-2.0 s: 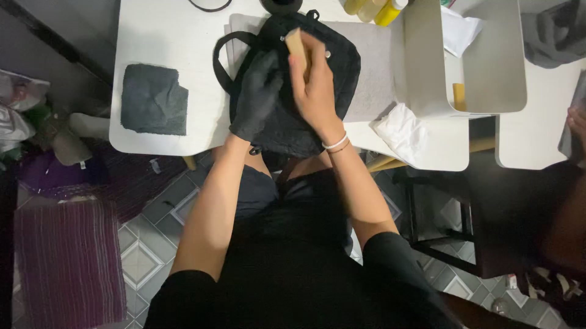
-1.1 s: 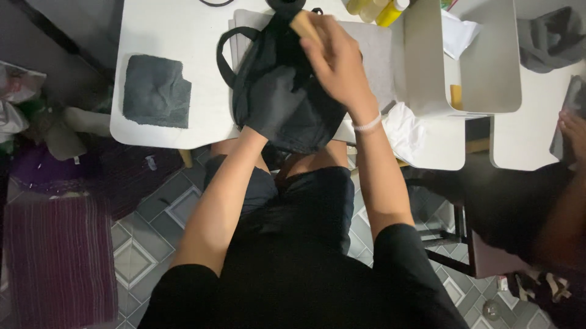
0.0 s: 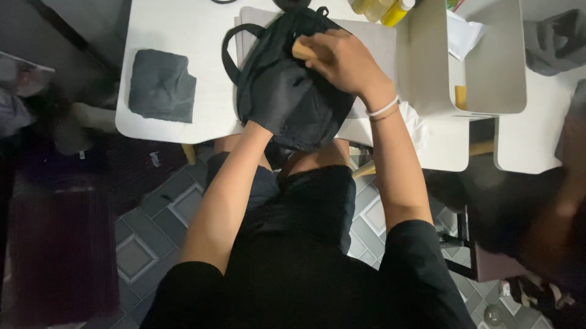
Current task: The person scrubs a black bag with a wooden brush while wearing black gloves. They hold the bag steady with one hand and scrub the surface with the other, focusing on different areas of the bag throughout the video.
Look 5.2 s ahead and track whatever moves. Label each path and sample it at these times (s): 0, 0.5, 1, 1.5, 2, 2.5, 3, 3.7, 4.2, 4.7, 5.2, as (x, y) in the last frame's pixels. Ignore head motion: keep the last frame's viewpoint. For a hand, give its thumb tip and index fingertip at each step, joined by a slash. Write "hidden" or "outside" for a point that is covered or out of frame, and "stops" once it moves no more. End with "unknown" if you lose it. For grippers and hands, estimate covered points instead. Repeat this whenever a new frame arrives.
wooden scrub brush: (309, 50) (301, 43) (302, 26) (293, 18) (349, 27) (336, 33) (317, 14) (294, 38) (300, 43) (300, 32) (315, 33)
left hand: (310, 75)/(309, 81) (306, 79)/(302, 90) (305, 80)/(302, 91) (307, 79)/(308, 85) (310, 69)/(310, 68) (285, 63)/(285, 41) (268, 66)/(273, 41) (265, 63)/(268, 44) (263, 62)/(267, 42) (264, 60)/(268, 43) (270, 60)/(271, 42)
right hand: (307, 63)/(303, 39) (298, 55)/(294, 34) (298, 33)/(299, 16) (290, 29)/(290, 7) (351, 34)/(349, 23) (332, 42)/(339, 17) (315, 23)/(317, 1) (292, 48)/(292, 21) (302, 54)/(299, 27) (299, 45)/(304, 18) (311, 45)/(318, 19)

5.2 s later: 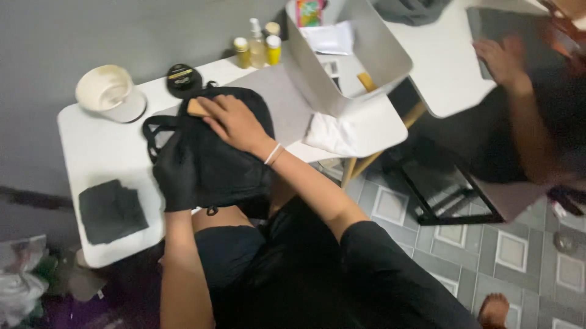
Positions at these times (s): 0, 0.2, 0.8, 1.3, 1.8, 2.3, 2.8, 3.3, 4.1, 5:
wooden scrub brush: (202, 110) (201, 111) (201, 114) (200, 114) (199, 113) (197, 117) (198, 116) (197, 118) (198, 112) (208, 96)
left hand: (184, 145)/(177, 132) (197, 143)/(184, 130) (201, 140)/(185, 129) (198, 144)/(184, 132) (189, 143)/(182, 132) (187, 140)/(180, 133) (190, 140)/(182, 132) (186, 139)/(183, 133) (204, 145)/(185, 134) (196, 145)/(180, 132)
right hand: (205, 119)/(199, 99) (205, 121)/(195, 100) (204, 122)/(196, 105) (203, 122)/(195, 106) (203, 122)/(196, 105) (201, 126)/(193, 110) (202, 124)/(194, 108) (199, 127)/(191, 112) (202, 121)/(195, 106) (212, 104)/(208, 88)

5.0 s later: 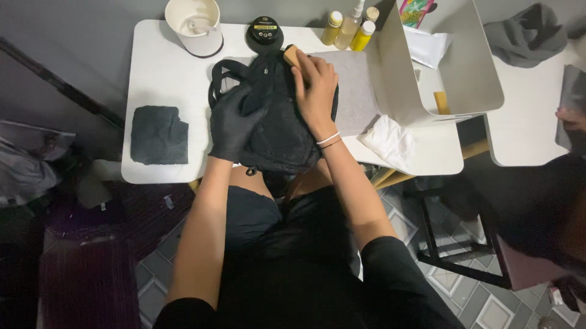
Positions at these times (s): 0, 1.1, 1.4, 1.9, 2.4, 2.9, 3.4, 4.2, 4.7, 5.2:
wooden scrub brush: (295, 59) (291, 65) (284, 70) (292, 65) (286, 70) (277, 73) (289, 65) (303, 56) (289, 73) (291, 64)
left hand: (264, 104)/(255, 86) (273, 104)/(253, 85) (265, 104)/(251, 87) (252, 101)/(250, 87) (251, 102)/(249, 88) (252, 99)/(250, 85) (249, 100)/(248, 86) (247, 100)/(253, 90) (253, 97)/(249, 86) (250, 100)/(248, 88)
right hand: (295, 68)/(298, 52) (288, 74)/(293, 61) (282, 79)/(287, 65) (290, 74)/(296, 71) (286, 78)/(293, 73) (276, 83)/(283, 74) (287, 75)/(295, 70) (305, 65)/(310, 45) (293, 86)/(293, 66) (294, 78)/(295, 59)

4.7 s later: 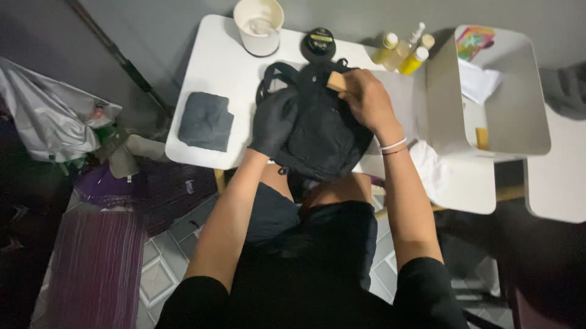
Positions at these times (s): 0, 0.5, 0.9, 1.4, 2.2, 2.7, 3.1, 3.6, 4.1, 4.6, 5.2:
black fabric bag: (319, 121) (317, 120) (320, 120) (326, 122) (336, 125) (334, 122) (324, 119) (318, 118) stops
wooden scrub brush: (340, 82) (342, 75) (359, 61) (357, 74) (379, 75) (382, 74) (378, 74) (347, 77) (348, 78) (350, 79) (334, 66)
left hand: (301, 99)/(300, 88) (296, 102)/(297, 90) (294, 102)/(299, 94) (298, 101)/(303, 93) (357, 90)/(362, 72) (351, 100)/(353, 87) (319, 76)/(318, 63) (307, 67)/(312, 66) (319, 70)/(313, 59) (307, 66)/(312, 58) (310, 68)/(322, 66)
right hand: (341, 95)/(344, 76) (343, 88)/(348, 71) (359, 72)/(363, 59) (357, 81)/(364, 80) (382, 81)/(381, 70) (385, 81)/(384, 70) (381, 81)/(381, 69) (349, 87)/(352, 67) (351, 88)/(353, 70) (353, 89)/(355, 72) (335, 78)/(338, 60)

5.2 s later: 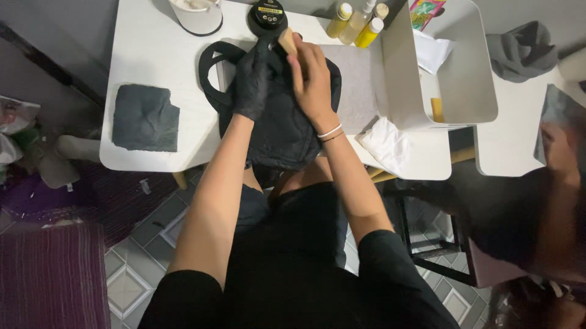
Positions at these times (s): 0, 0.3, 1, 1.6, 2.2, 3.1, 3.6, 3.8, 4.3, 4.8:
wooden scrub brush: (289, 44) (304, 45) (302, 46) (311, 44) (318, 40) (317, 42) (311, 44) (309, 46) (301, 44) (308, 40)
left hand: (263, 47)/(276, 43) (259, 45)/(272, 52) (275, 48)/(282, 36) (282, 48)/(288, 45) (283, 47)/(287, 53) (288, 50)/(290, 61) (280, 53)/(287, 55) (281, 57)/(289, 58) (276, 56)/(281, 59) (279, 49)/(280, 45)
right hand: (293, 57)/(294, 37) (306, 59)/(309, 38) (301, 59)/(308, 37) (313, 58)/(317, 40) (317, 54)/(323, 35) (317, 56)/(321, 41) (311, 56)/(316, 43) (308, 59)/(312, 50) (298, 57)/(304, 47) (309, 51)/(312, 44)

